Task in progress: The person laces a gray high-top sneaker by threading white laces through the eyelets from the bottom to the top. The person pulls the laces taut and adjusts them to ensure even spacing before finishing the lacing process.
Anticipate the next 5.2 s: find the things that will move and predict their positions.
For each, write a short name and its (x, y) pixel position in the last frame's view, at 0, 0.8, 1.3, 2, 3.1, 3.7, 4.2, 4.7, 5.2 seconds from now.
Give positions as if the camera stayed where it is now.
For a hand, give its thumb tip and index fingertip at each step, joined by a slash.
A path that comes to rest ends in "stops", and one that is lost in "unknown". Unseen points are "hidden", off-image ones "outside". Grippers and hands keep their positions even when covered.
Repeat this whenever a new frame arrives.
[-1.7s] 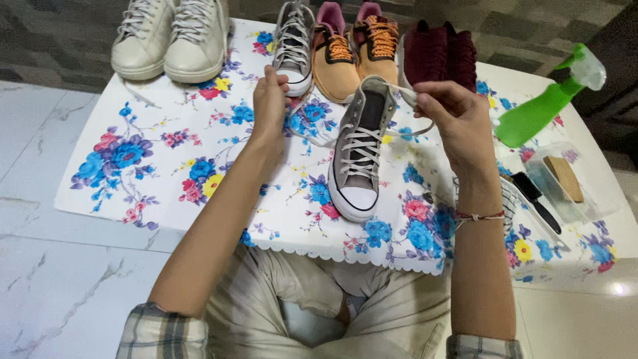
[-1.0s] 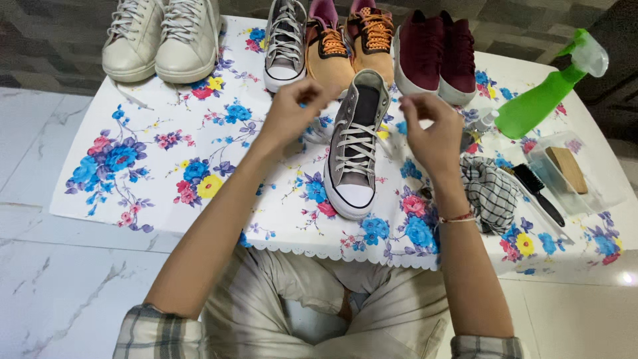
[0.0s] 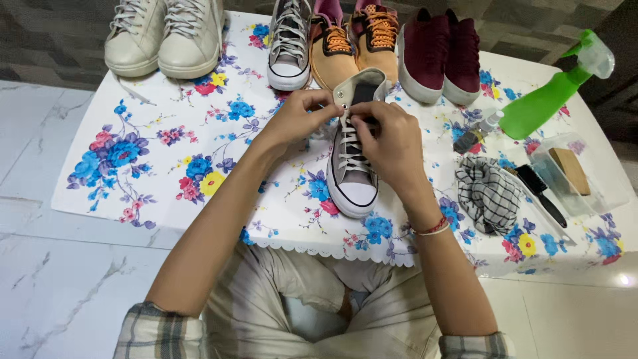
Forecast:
white shoelace: (351, 147) (358, 145) (351, 147) (358, 144) (349, 149) (358, 146) (359, 146) (359, 146) (363, 155)
left hand: (341, 110)/(337, 114) (338, 113)/(335, 116) (339, 112)/(336, 116) (340, 111)/(335, 116) (340, 112)/(334, 116) (339, 113)/(333, 116) (344, 112)/(339, 117) (342, 114)/(336, 117) (381, 127)/(379, 110)
right hand: (357, 118)/(350, 110) (395, 128)/(394, 121) (353, 119)/(353, 109) (385, 120)/(381, 112) (350, 121)/(343, 118) (416, 130)/(413, 125) (387, 109)/(391, 114) (389, 120)/(393, 134) (390, 120)/(390, 133)

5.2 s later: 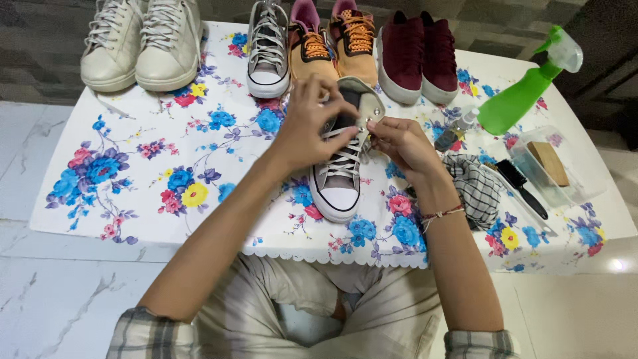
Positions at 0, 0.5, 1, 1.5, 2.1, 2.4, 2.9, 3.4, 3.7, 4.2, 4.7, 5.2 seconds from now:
gray high-top sneaker: (343, 155) (345, 157) (343, 152) (341, 152) (348, 158) (347, 155) (340, 152) (340, 150) (340, 151) (343, 141) (335, 141) (334, 142)
white shoelace: (343, 160) (345, 164) (344, 155) (342, 153) (350, 164) (349, 158) (341, 157) (341, 157) (342, 152) (342, 152) (325, 151) (325, 150)
left hand: (359, 131)/(356, 115) (364, 132)/(359, 130) (345, 116)/(348, 116) (305, 107)/(305, 97) (365, 127)/(365, 126) (361, 123)/(361, 124) (287, 100)/(290, 97) (303, 104)/(297, 107) (333, 133)/(318, 131) (322, 123)/(313, 124) (321, 120)/(313, 121) (322, 116)/(316, 119)
right hand: (369, 123)/(370, 135) (369, 124)/(369, 137) (367, 125)/(370, 138) (369, 124)/(371, 138) (366, 125)/(368, 140) (370, 126)/(370, 140) (367, 125)/(380, 141) (369, 123)/(370, 138) (368, 121)/(368, 137) (366, 116)/(365, 125) (328, 143)/(329, 143) (333, 147)/(331, 149)

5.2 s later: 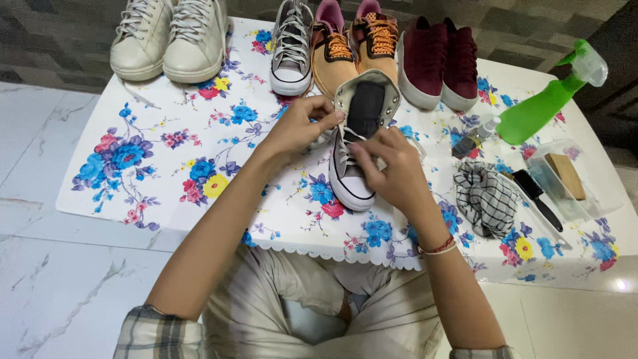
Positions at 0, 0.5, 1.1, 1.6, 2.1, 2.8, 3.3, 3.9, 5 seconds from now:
right hand: (354, 147)/(352, 148) (351, 127)/(350, 118) (352, 130)/(350, 123) (388, 141)/(387, 133) (343, 129)/(343, 122) (392, 134)/(395, 126) (411, 126)/(408, 119) (349, 127)/(343, 125) (382, 132)/(380, 141)

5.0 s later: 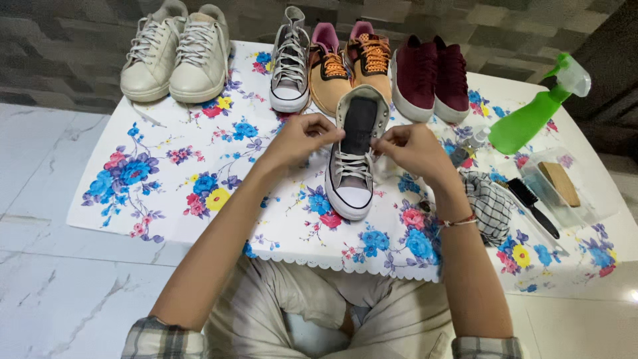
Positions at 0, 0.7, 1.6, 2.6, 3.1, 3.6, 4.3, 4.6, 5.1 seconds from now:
gray high-top sneaker: (354, 154) (359, 166) (361, 158) (367, 162) (358, 155) (357, 155) (366, 161) (359, 155) (357, 155)
white shoelace: (352, 167) (362, 177) (362, 165) (368, 169) (359, 162) (357, 160) (370, 167) (359, 160) (356, 159)
left hand: (343, 136)/(338, 134) (381, 150)/(374, 145) (358, 147)/(354, 147) (376, 146)/(374, 142) (351, 140)/(349, 134) (334, 136)/(333, 127) (373, 147)/(377, 143) (345, 136)/(348, 131) (320, 135)/(323, 131)

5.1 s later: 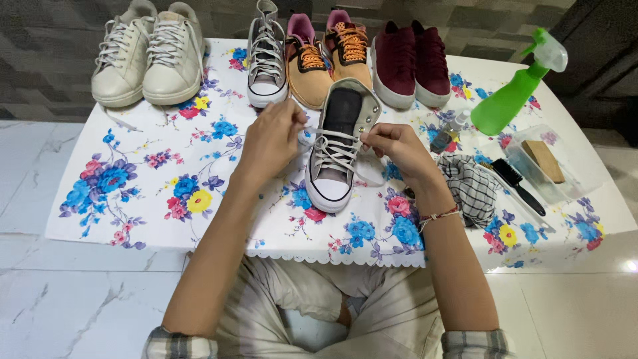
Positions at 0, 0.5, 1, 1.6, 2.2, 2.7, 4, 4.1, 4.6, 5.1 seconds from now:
white shoelace: (336, 151) (347, 164) (343, 161) (336, 155) stops
left hand: (298, 129)/(300, 125) (358, 145)/(360, 140) (355, 143)/(356, 136) (301, 124)/(301, 118) (330, 129)/(319, 134) (320, 136)/(316, 140) (311, 141)/(314, 155) (299, 117)/(296, 144) (218, 92)/(239, 111) (273, 101)/(263, 91)
right hand: (363, 138)/(363, 145) (361, 139)/(363, 148) (362, 140)/(363, 146) (363, 138)/(365, 146) (366, 128)/(368, 142) (373, 111)/(368, 126) (373, 130)/(365, 130) (377, 128)/(370, 129) (412, 127)/(410, 129) (404, 107)/(402, 107)

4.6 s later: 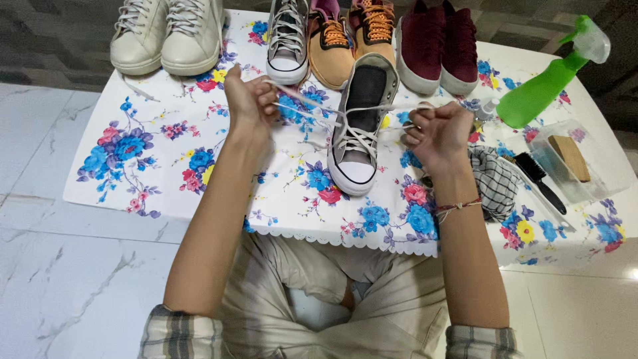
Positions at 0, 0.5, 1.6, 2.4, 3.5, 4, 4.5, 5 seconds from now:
white shoelace: (356, 135) (357, 139) (358, 141) (357, 143) (342, 146) (353, 143) (358, 139) (343, 145)
left hand: (237, 65)/(258, 86) (293, 78)/(283, 67) (283, 104)/(275, 100) (349, 126)/(339, 124) (337, 128)/(335, 128) stops
right hand: (437, 114)/(434, 116) (431, 92)/(429, 92) (389, 140)/(378, 140) (378, 120)/(387, 119) (337, 130)/(336, 127) (359, 128)/(358, 120) (392, 140)/(391, 134) (341, 130)/(340, 123)

